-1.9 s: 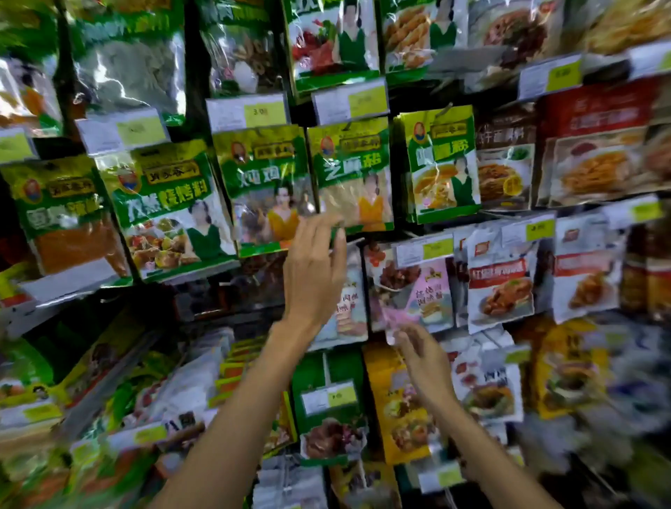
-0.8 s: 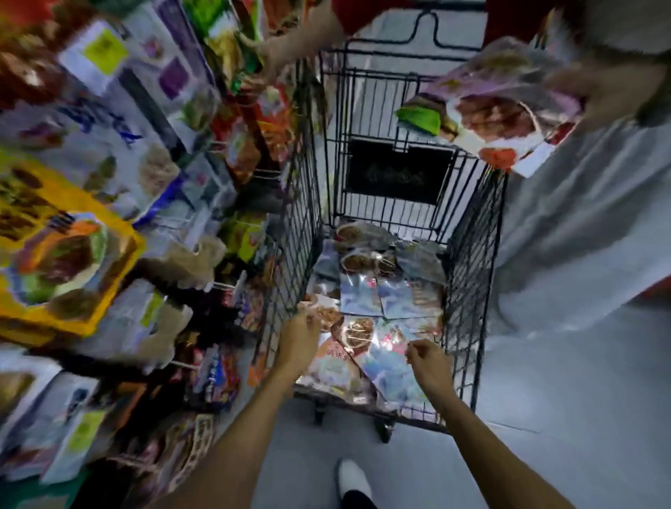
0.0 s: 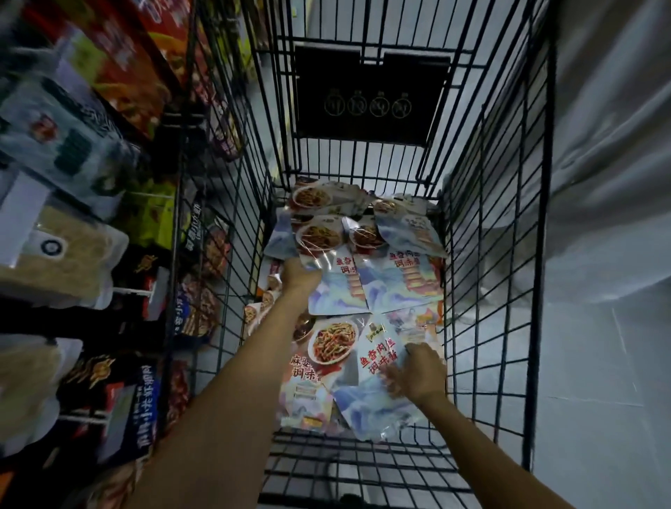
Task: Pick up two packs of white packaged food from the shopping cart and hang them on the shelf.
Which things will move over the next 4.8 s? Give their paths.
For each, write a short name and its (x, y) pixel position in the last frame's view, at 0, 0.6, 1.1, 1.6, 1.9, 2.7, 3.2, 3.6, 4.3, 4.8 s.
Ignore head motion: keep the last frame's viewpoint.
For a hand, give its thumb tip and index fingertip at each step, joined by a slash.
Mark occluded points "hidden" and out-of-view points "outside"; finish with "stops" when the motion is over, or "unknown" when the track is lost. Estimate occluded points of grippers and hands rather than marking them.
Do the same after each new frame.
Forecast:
white and blue sauce packet: (364, 373) (373, 367) (387, 357) outside hidden hidden hidden hidden hidden hidden
white and blue sauce packet: (331, 268) (287, 283) (268, 293) hidden hidden hidden hidden hidden hidden hidden
left hand: (321, 271)/(314, 268) (286, 291)/(271, 286) (252, 294)/(255, 303) unknown
right hand: (382, 366)/(395, 364) (388, 372)/(393, 380) (396, 370)/(400, 383) outside unknown

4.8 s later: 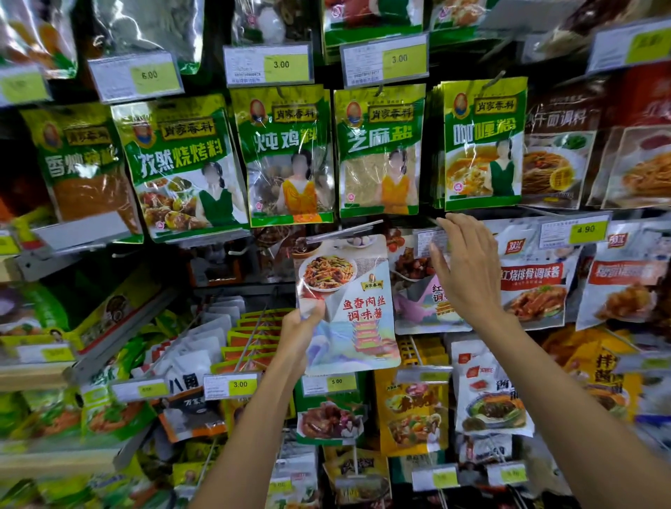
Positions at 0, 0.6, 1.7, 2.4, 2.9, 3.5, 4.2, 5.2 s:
white and blue sauce packet: (348, 304) (342, 291) (349, 296) stops
left hand: (324, 304)/(330, 313) (327, 293)/(325, 304) outside outside outside outside outside outside
right hand: (436, 244)/(445, 221) (431, 249)/(444, 222) outside outside outside outside outside outside

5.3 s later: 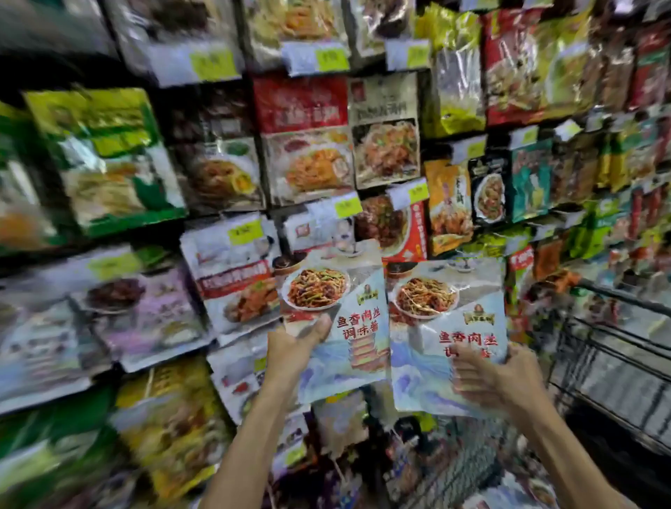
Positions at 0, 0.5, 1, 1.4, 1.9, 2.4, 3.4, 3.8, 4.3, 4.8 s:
white and blue sauce packet: (448, 336) (193, 356) (66, 400) outside (8, 367) (30, 364) (18, 356) (21, 357) (33, 345) hidden
white and blue sauce packet: (335, 320) outside outside outside outside outside outside outside outside outside
left hand: (331, 319)/(324, 323) outside outside outside outside outside outside outside outside outside
right hand: (456, 349)/(455, 357) (193, 371)/(209, 367) (56, 412)/(90, 405) outside outside/(14, 368) (12, 369)/(27, 366) (3, 357)/(14, 352) (7, 360)/(15, 353) (19, 347)/(30, 346) (76, 321)/(78, 310)

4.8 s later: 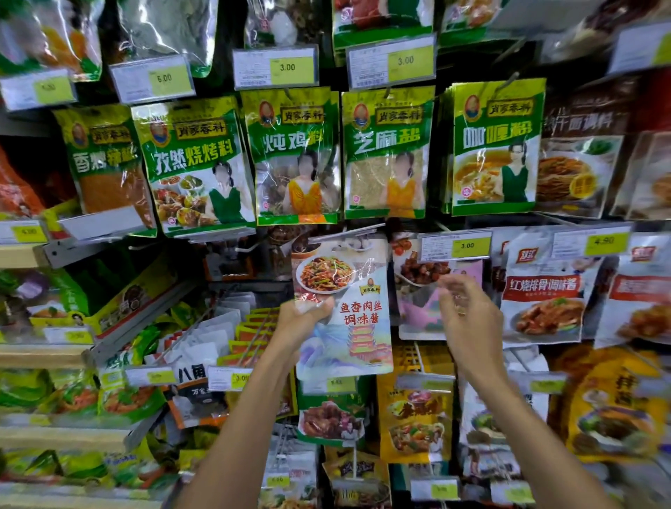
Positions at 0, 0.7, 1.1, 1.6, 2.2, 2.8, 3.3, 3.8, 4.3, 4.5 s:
white and blue sauce packet: (343, 309) (354, 302) (350, 290) stops
left hand: (334, 303)/(332, 310) (346, 299)/(343, 302) (337, 274)/(331, 295) (331, 308)/(303, 307) outside outside outside outside outside outside
right hand: (442, 289)/(439, 279) (434, 249)/(441, 227) (438, 250)/(452, 226) (456, 278)/(470, 251) outside outside outside outside outside outside

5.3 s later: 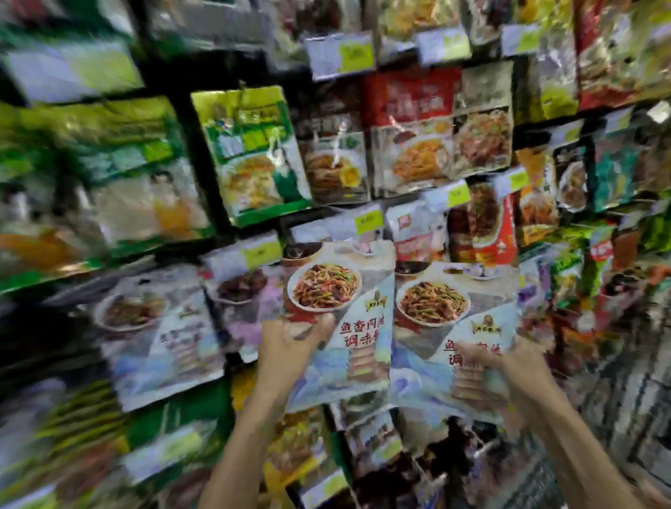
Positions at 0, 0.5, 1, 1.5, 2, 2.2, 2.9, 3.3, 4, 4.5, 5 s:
white and blue sauce packet: (454, 341) (208, 370) (253, 360) (249, 363) (195, 381) (142, 388) (138, 365) (143, 366) (155, 346) (139, 341) (100, 358)
white and blue sauce packet: (338, 320) (21, 437) (126, 366) (141, 364) (129, 319) (125, 294) hidden hidden hidden hidden hidden
left hand: (332, 316)/(330, 332) (29, 416)/outside (121, 365)/(117, 379) (134, 356)/(133, 376) (109, 365)/(123, 375) (45, 413)/(59, 399) outside outside outside outside (223, 303)/(237, 304)
right hand: (454, 348)/(470, 353) (219, 370)/(232, 360) (270, 358)/(280, 351) (265, 363)/(275, 349) (208, 383)/(217, 364) (165, 375)/(169, 368) (165, 350)/(170, 347) (163, 353)/(175, 350) (174, 322)/(208, 316) (180, 330)/(189, 340) (317, 352)/(302, 369)

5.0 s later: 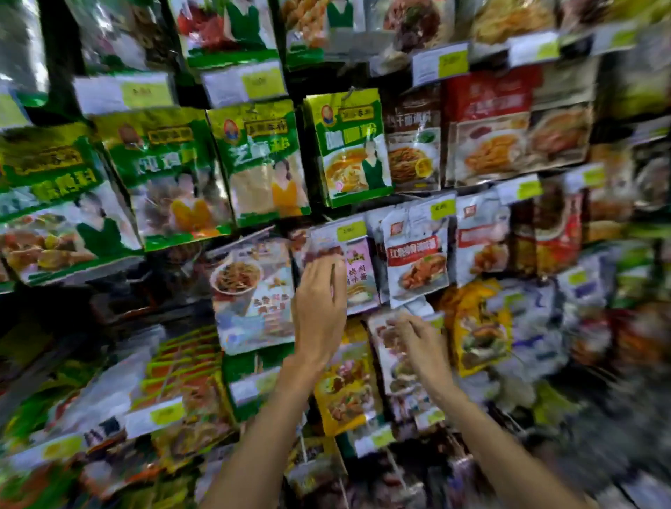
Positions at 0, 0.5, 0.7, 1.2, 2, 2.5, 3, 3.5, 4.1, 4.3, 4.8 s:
white and blue sauce packet: hidden outside outside outside outside outside outside outside (582, 280) (494, 247) (281, 295)
white and red sauce packet: hidden outside outside outside outside outside outside outside outside (599, 304) (391, 271)
left hand: (339, 264)/(345, 267) (578, 439)/(580, 455) (633, 489)/(632, 495) (647, 499)/(643, 507) outside/(670, 491) outside outside outside (560, 284)/(554, 286) (471, 256)/(471, 258) (269, 302)/(268, 304)
right hand: (396, 316)/(384, 327) (666, 495)/outside outside outside outside outside outside outside outside (615, 314)/(614, 314) (401, 278)/(396, 277)

